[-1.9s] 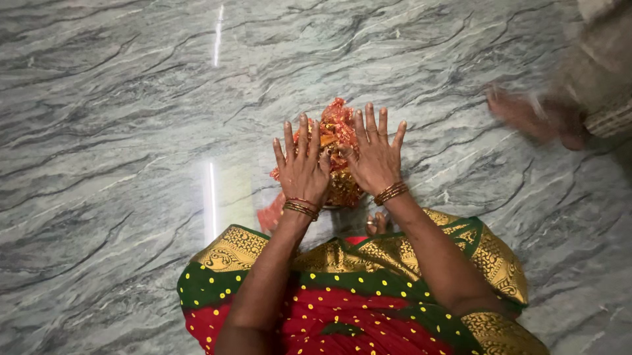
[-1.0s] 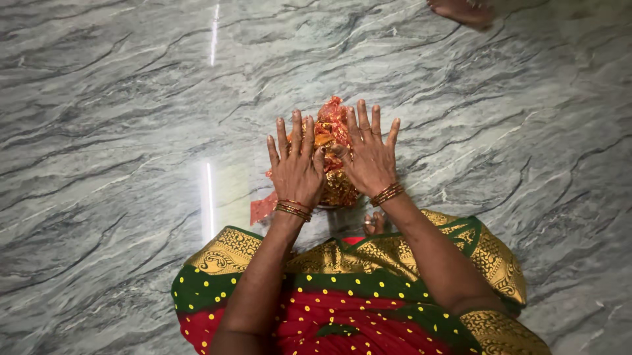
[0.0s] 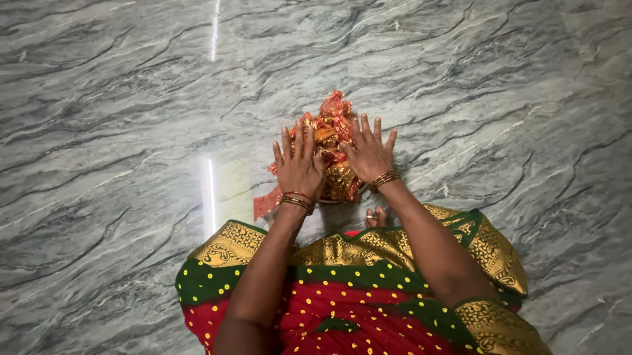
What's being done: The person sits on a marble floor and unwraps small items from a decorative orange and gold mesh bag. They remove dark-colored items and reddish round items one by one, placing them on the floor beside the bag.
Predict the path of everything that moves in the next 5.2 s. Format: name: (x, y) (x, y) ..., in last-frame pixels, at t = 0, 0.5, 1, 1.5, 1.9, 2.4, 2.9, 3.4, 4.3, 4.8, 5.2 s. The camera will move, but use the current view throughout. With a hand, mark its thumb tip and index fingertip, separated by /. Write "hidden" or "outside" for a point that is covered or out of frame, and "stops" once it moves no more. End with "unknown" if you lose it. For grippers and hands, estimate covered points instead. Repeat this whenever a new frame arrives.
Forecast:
round steel plate: (327, 170) (327, 170) (322, 168) (316, 156) (339, 161) (369, 148) (343, 107) (194, 144) (178, 142) (195, 144) (195, 144)
bunch of orange, red and gold mesh pouches: (328, 148) (324, 155) (310, 154) (301, 144) (303, 155) (307, 163) (310, 167) stops
red and gold mesh pouch: hidden hidden hidden hidden hidden hidden hidden hidden (318, 131) (353, 142) (356, 166)
left hand: (317, 156)/(310, 125) (329, 188)/(314, 155) (311, 199)/(303, 155) (271, 150)/(264, 145) (282, 161)/(262, 149) (291, 170)/(274, 151) (288, 147)/(295, 146) (204, 174)/(194, 178) (207, 175)/(192, 190) (299, 157)/(297, 149) (350, 161)/(347, 155)
right hand: (341, 142)/(355, 117) (346, 158)/(372, 136) (342, 160)/(351, 146) (345, 146)/(352, 146) (351, 147)/(360, 144) (387, 134)/(391, 126) (388, 123)/(395, 113) (332, 172)/(329, 153) (323, 135)/(328, 124) (363, 135)/(359, 137) (367, 163)/(369, 163)

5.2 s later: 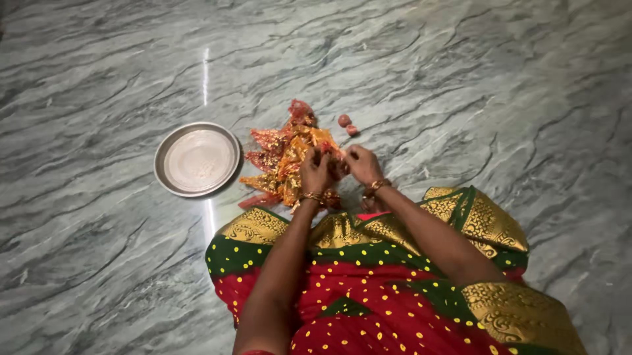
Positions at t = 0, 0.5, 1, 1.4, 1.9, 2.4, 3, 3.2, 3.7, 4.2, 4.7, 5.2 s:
red and gold mesh pouch: (334, 158) (334, 175) (329, 169) (330, 165) (331, 167) (331, 172) (333, 169) (332, 174) (328, 174) (334, 177) (337, 173) (341, 174)
left hand: (327, 154)/(324, 149) (329, 168)/(327, 165) (323, 168)/(321, 166) (315, 162)/(314, 161) (320, 160)/(318, 159) (320, 162)/(317, 160) (329, 167)/(330, 163) (327, 174)/(324, 171) (323, 173)/(321, 170) (326, 173)/(324, 167) (326, 172)/(321, 170) (327, 161)/(327, 160)
right hand: (343, 154)/(346, 155) (337, 164)/(338, 161) (333, 162)/(332, 159) (340, 156)/(341, 156) (340, 156)/(340, 154) (342, 156)/(344, 155) (338, 158)/(339, 156) (340, 161)/(342, 159) (333, 184)/(329, 174) (345, 184)/(344, 174) (346, 177)/(345, 173) (351, 171)/(350, 170)

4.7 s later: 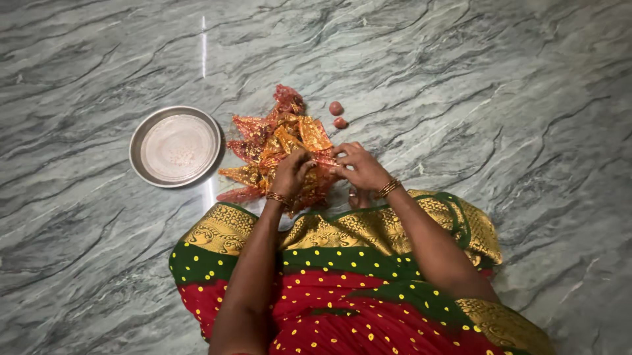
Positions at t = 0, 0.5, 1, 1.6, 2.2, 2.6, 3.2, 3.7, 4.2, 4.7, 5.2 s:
red and gold mesh pouch: (324, 166) (329, 167) (351, 142) (363, 156) (378, 153) (381, 145) (246, 171) (148, 232) hidden hidden hidden
red and gold mesh pouch: (314, 193) (314, 193) (314, 193) (314, 193) (314, 193) (314, 193) (314, 193) (314, 193) (314, 193) (321, 192) (324, 182)
left hand: (312, 164)/(308, 161) (315, 151)/(315, 150) (334, 152)/(342, 148) (354, 152)/(352, 146) (377, 142)/(375, 140) (368, 136)/(367, 132) (243, 154)/(247, 151) (139, 231)/(128, 225) (226, 246)/(227, 241) (249, 264)/(251, 259) (247, 276)/(248, 268)
right hand: (333, 171)/(333, 167) (339, 165)/(338, 164) (368, 128)/(363, 132) (384, 118)/(401, 110) (394, 113)/(407, 108) (399, 112)/(409, 109) (367, 130)/(375, 120) (342, 158)/(347, 141) (326, 188)/(327, 161) (335, 189)/(332, 185) (327, 196)/(321, 167)

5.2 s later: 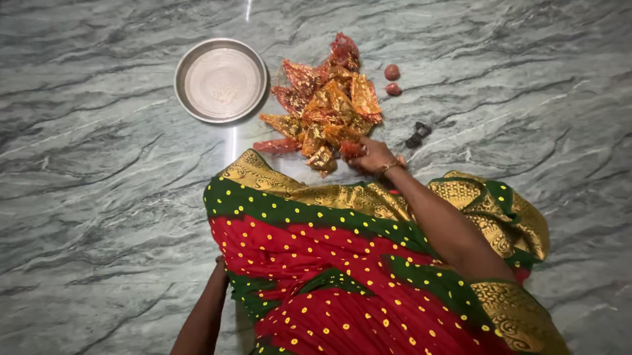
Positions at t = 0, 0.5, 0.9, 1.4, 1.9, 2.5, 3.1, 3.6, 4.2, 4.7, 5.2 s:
red and gold mesh pouch: (352, 150) (361, 139) (355, 143) (355, 132) (348, 132) (346, 145) (346, 139) (346, 139) (345, 146) (352, 154) (360, 152)
left hand: (260, 227)/(263, 221) (272, 230)/(276, 221) (270, 234)/(273, 224) (190, 169)/(181, 155) (340, 132)/(338, 124) (336, 132)/(339, 129) (337, 126)/(339, 119) (337, 130)/(337, 127) (342, 146)/(342, 136) (345, 147)/(348, 138) (338, 148)/(344, 134)
right hand: (352, 164)/(350, 134) (357, 149)/(347, 140) (353, 155)/(345, 146) (356, 130)/(349, 129) (351, 131)/(354, 123) (355, 131)/(357, 131) (350, 134)/(351, 124) (361, 132)/(357, 126) (360, 150)/(361, 145) (366, 151)/(366, 143) (376, 149)/(376, 140)

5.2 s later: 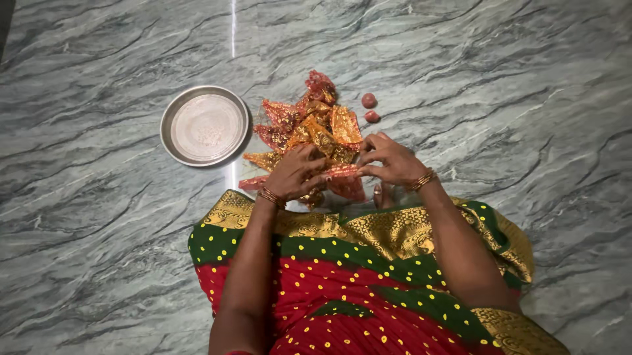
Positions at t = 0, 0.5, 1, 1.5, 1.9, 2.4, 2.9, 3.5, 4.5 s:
red and gold mesh pouch: (345, 181) (344, 174) (365, 159) (385, 144) (397, 160) (412, 161) (406, 163) (160, 215) hidden
left hand: (323, 178)/(328, 164) (344, 178)/(346, 165) (341, 148)/(342, 143) (367, 143)/(366, 138) (390, 146)/(394, 141) (412, 152)/(419, 144) (400, 134)/(414, 126) (153, 226)/(139, 218) (233, 291)/(229, 282)
right hand: (361, 177)/(361, 168) (355, 182)/(349, 162) (372, 147)/(377, 149) (408, 133)/(413, 131) (421, 137)/(422, 129) (434, 128)/(435, 124) (415, 129)/(419, 124) (391, 142)/(389, 136) (335, 228)/(320, 224)

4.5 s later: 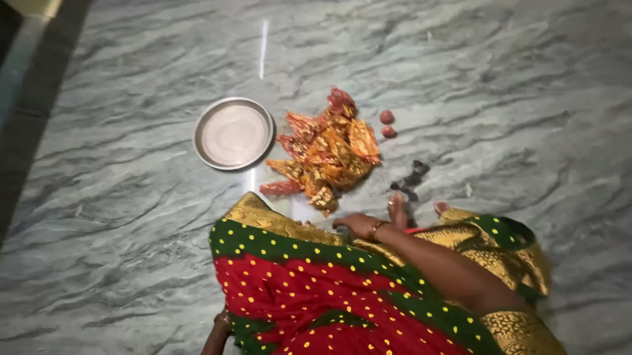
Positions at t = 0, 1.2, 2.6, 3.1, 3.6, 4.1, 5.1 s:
left hand: (245, 282)/(242, 273) (287, 178)/(289, 158) (278, 298)/(276, 278) (211, 266)/(214, 247) (352, 170)/(349, 168) (332, 166)/(331, 163) (339, 171)/(341, 161)
right hand: (346, 229)/(332, 225) (350, 184)/(352, 180) (346, 183)/(348, 165) (364, 165)/(366, 159) (357, 174)/(361, 166) (361, 169)/(363, 168) (353, 175)/(353, 170)

